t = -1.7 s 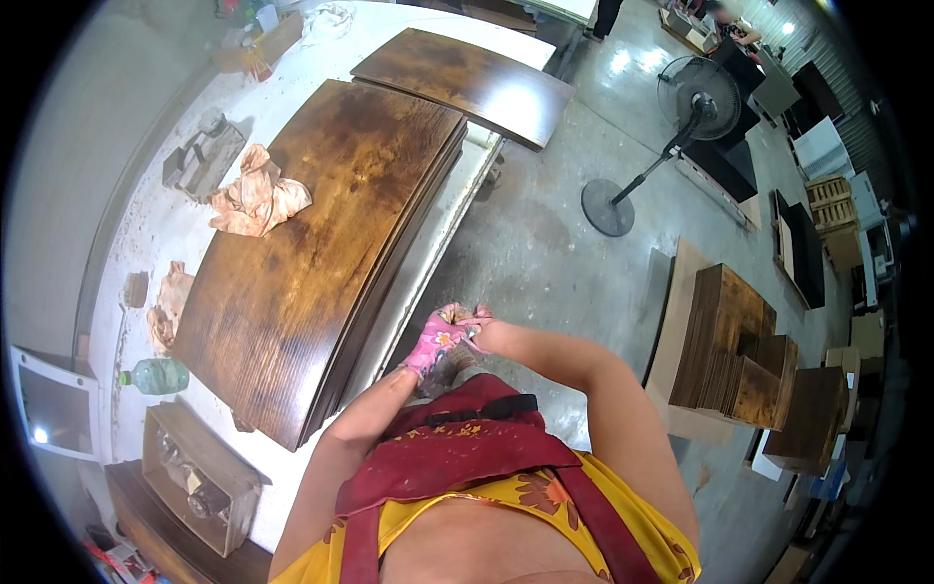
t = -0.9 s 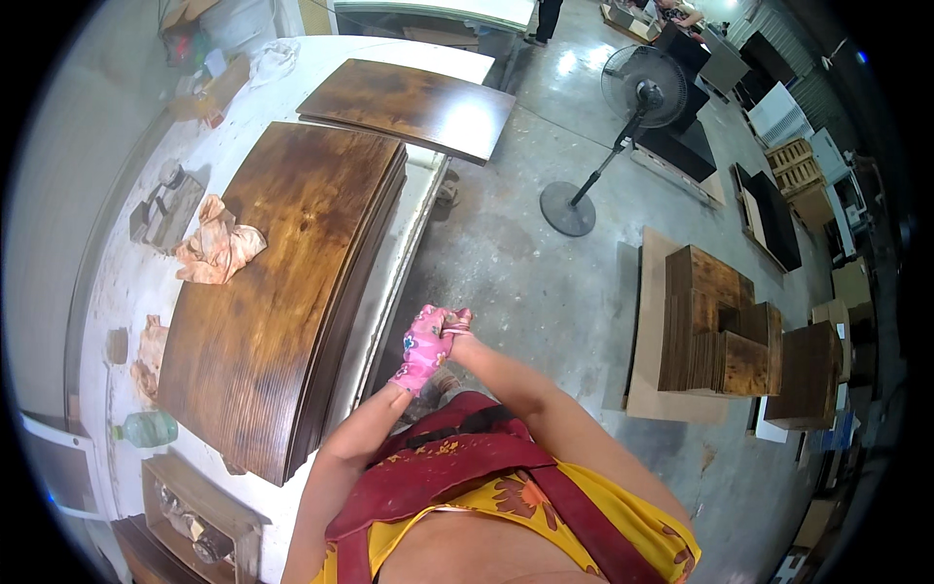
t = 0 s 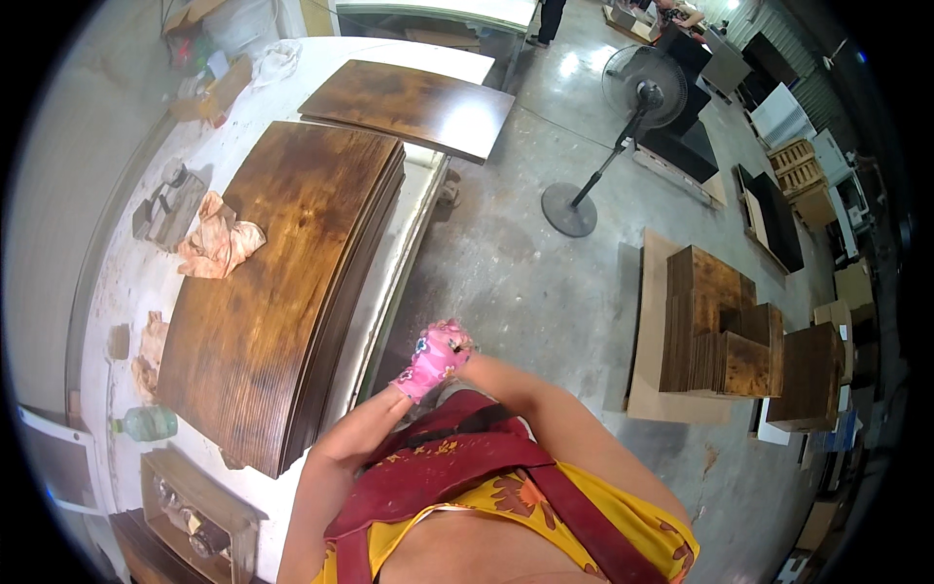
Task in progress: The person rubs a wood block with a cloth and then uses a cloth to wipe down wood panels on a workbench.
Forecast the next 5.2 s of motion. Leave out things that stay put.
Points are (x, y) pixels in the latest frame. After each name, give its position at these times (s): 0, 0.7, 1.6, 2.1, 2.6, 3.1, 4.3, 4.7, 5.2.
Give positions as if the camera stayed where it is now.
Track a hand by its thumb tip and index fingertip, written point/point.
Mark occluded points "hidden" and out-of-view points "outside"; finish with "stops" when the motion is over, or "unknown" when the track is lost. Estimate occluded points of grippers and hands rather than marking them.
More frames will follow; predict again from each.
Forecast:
brown-stained yellow sponge block: (231, 461) (231, 461) (231, 461) (231, 461) (231, 461) (231, 461) (231, 461) (233, 456) (214, 481)
left hand: (460, 347)/(460, 342) (465, 337)/(452, 326) (445, 330)/(436, 317) (458, 311)/(460, 304) (449, 330)/(449, 325) (449, 321)/(444, 312) (331, 465)/(330, 454) (252, 449)/(221, 459) (224, 489)/(217, 462)
right hand: (421, 330)/(422, 331) (452, 271)/(442, 275) (438, 264)/(432, 257) (451, 221)/(445, 206) (467, 216)/(449, 206) (433, 267)/(433, 254) (274, 240)/(250, 207) (235, 232)/(214, 214) (240, 226)/(218, 212)

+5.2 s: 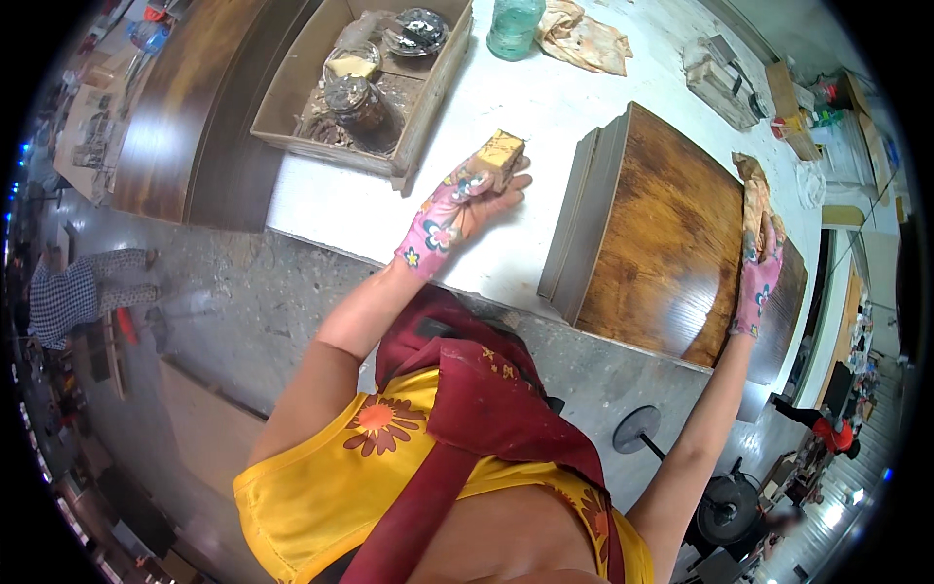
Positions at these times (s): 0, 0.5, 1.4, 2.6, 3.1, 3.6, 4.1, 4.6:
stained peach cloth: (756, 201) (751, 202) (702, 186) stops
brown-stained yellow sponge block: (498, 158) (495, 172) (503, 224) (287, 244) (344, 203) (386, 186) (331, 228) (326, 200)
dark stained plastic cover cup: (360, 111) (360, 111) (360, 111) (360, 111) (360, 111) (360, 111) (360, 111) (341, 99)
left hand: (485, 171)/(505, 149) (458, 171)/(536, 171) (446, 205)/(509, 190) (323, 261)/(268, 211) (376, 228)/(333, 177) (409, 222)/(368, 167) (350, 239)/(324, 217) (346, 219)/(320, 194)
right hand: (752, 234)/(768, 214) (741, 243)/(757, 217) (541, 207)/(526, 170) (441, 245)/(404, 241) (424, 221)/(384, 136) (431, 207)/(397, 148) (387, 118)/(355, 80) (370, 83)/(350, 37)

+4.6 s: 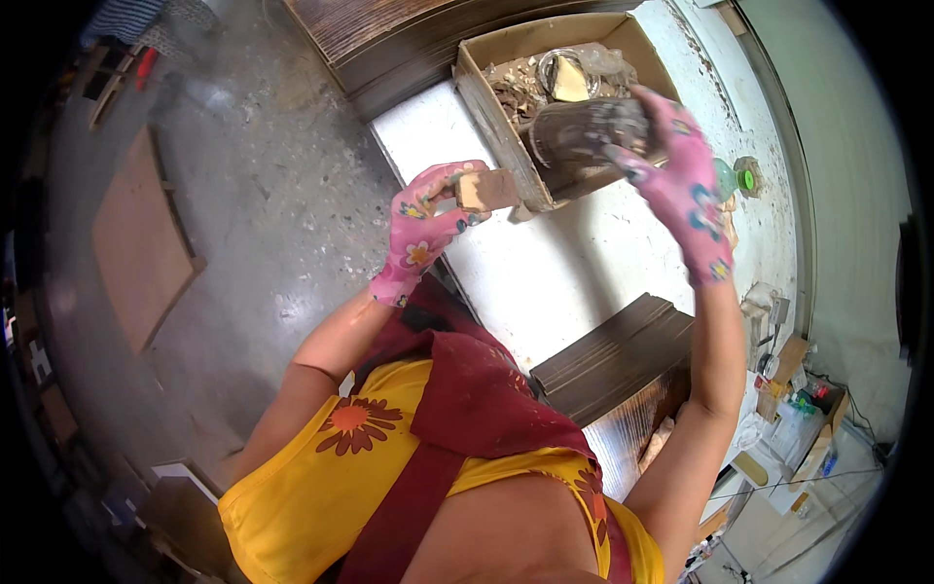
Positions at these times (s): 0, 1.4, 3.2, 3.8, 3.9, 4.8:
brown-stained yellow sponge block: (486, 190) (471, 190) (482, 187) (487, 184) (489, 182) (519, 142)
dark stained plastic cover cup: (588, 136) (683, 206) stops
metal putty knife: hidden (631, 95) (569, 144) (577, 139) (580, 139) (582, 154)
left hand: (478, 215)/(472, 167) (472, 211)/(460, 169) (480, 210)/(472, 167) (488, 207)/(476, 166) (491, 205)/(478, 164) (516, 166)/(501, 122)
right hand: (615, 148)/(636, 94) (643, 118)/(645, 119) (579, 141)/(579, 132) (591, 141)/(588, 134) (595, 146)/(592, 137) (604, 175)/(601, 161)

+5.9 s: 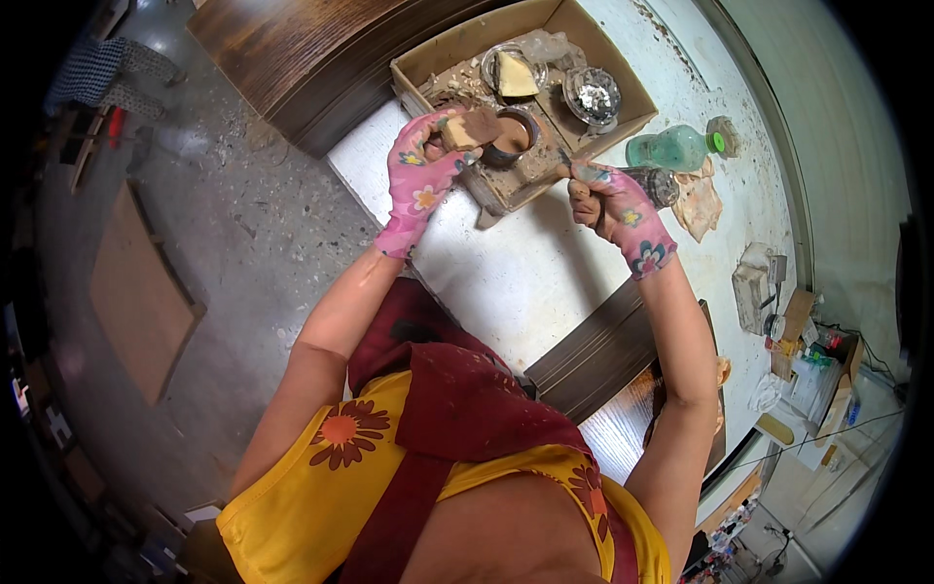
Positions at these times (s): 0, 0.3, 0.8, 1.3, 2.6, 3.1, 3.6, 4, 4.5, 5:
brown-stained yellow sponge block: (470, 128) (468, 127) (466, 129) (491, 128) (498, 140) (507, 149) (510, 153) (511, 161) (499, 142) (506, 152)
metal putty knife: (559, 150) (558, 144) (557, 147) (541, 144) (551, 146) (559, 165) (567, 158) (571, 159) (548, 173) (576, 164)
left hand: (469, 153)/(448, 111) (466, 153)/(447, 111) (463, 152)/(444, 113) (491, 152)/(471, 111) (493, 157)/(482, 127) (492, 172)/(483, 127) (493, 174)/(483, 128) (493, 178)/(485, 133) (498, 168)/(484, 132) (494, 176)/(483, 133)
right hand: (580, 170)/(560, 169) (593, 175)/(558, 167) (588, 169)/(569, 169) (561, 165)/(555, 170) (591, 183)/(574, 159) (585, 175)/(576, 171) (592, 166)/(583, 171) (598, 173)/(590, 175) (597, 224)/(580, 193) (607, 180)/(598, 175)

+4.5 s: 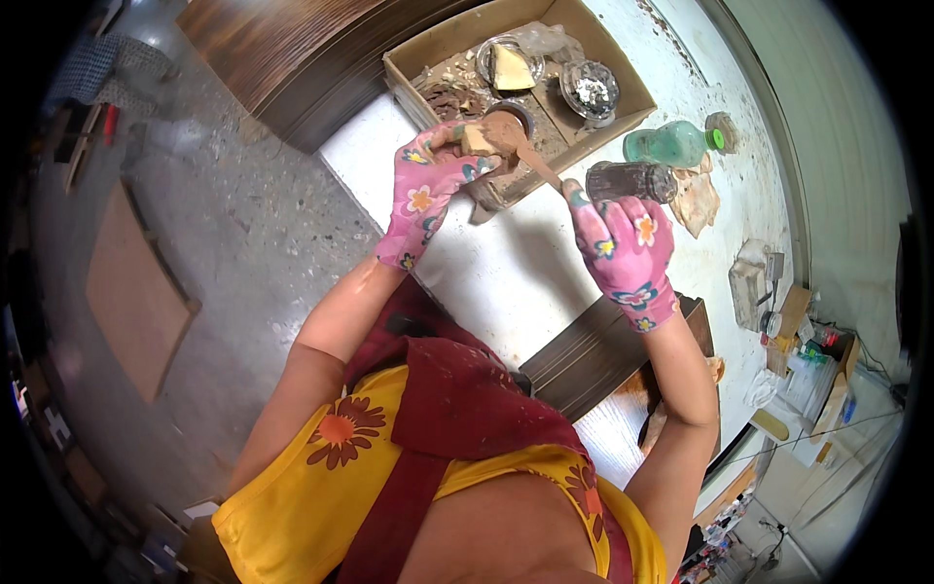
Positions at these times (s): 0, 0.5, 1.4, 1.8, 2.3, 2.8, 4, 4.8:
brown-stained yellow sponge block: (493, 136) (500, 146) (498, 143) (504, 155) (506, 162) stops
metal putty knife: (543, 168) (572, 158) (547, 176) (569, 156) (575, 161) (558, 172) (580, 174) (543, 183)
left hand: (492, 162)/(477, 126) (488, 170)/(477, 126) (497, 168)/(484, 132) (490, 178)/(480, 134) (485, 188)/(483, 138) (489, 181)/(485, 135) (485, 179)/(482, 138) (495, 182)/(490, 140)
right hand: (593, 221)/(576, 188) (603, 175)/(594, 170) (596, 222)/(577, 196) (597, 171)/(587, 164) (609, 178)/(596, 179) (593, 182)/(584, 179) (615, 188)/(607, 190) (583, 206)/(573, 193)

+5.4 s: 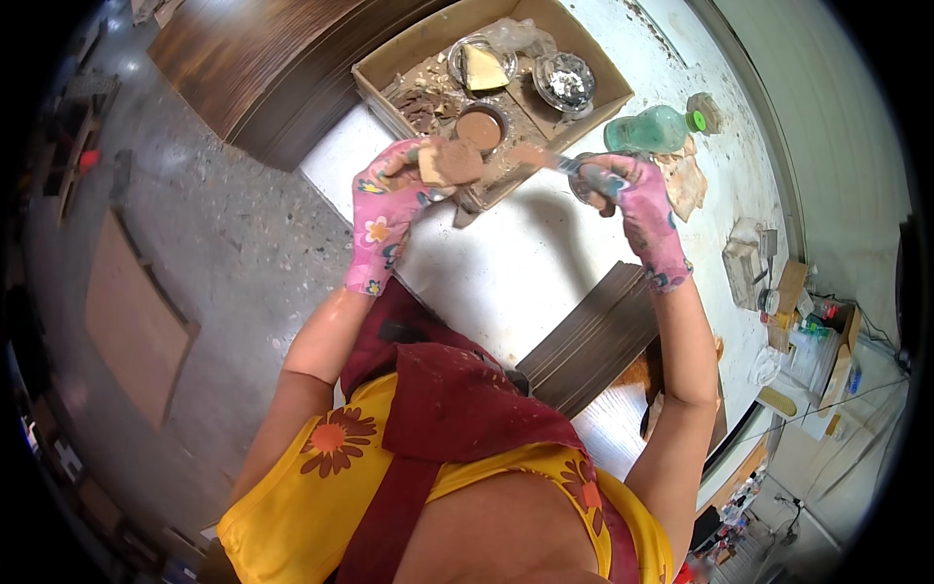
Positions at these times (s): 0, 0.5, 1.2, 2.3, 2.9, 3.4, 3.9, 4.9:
stained peach cloth: (717, 353) (717, 353) (717, 353) (717, 353) (717, 353) (677, 415) (646, 429) (548, 373)
brown-stained yellow sponge block: (450, 164) (437, 178) (417, 187) (378, 215) (675, 411) (713, 469) (703, 441) (697, 439)
dark stained plastic cover cup: (601, 172) (601, 172) (606, 181) (485, 136) (485, 136) (485, 136) (485, 136) hidden
metal putty knife: (550, 161) (566, 75) (553, 77) hidden hidden hidden hidden hidden
left hand: (447, 184)/(433, 141) (436, 204)/(422, 159) (416, 210)/(407, 171) (373, 232)/(371, 194) (656, 434)/(676, 372) (671, 419)/(711, 385) (636, 421)/(651, 415) (560, 382)/(567, 347)
right hand: (588, 167)/(580, 171) (589, 85)/(583, 76) (625, 177)/(637, 148) (502, 147)/(515, 97) (658, 459)/(681, 392) (711, 483)/(723, 460) (707, 455)/(712, 434) (701, 452)/(707, 426)

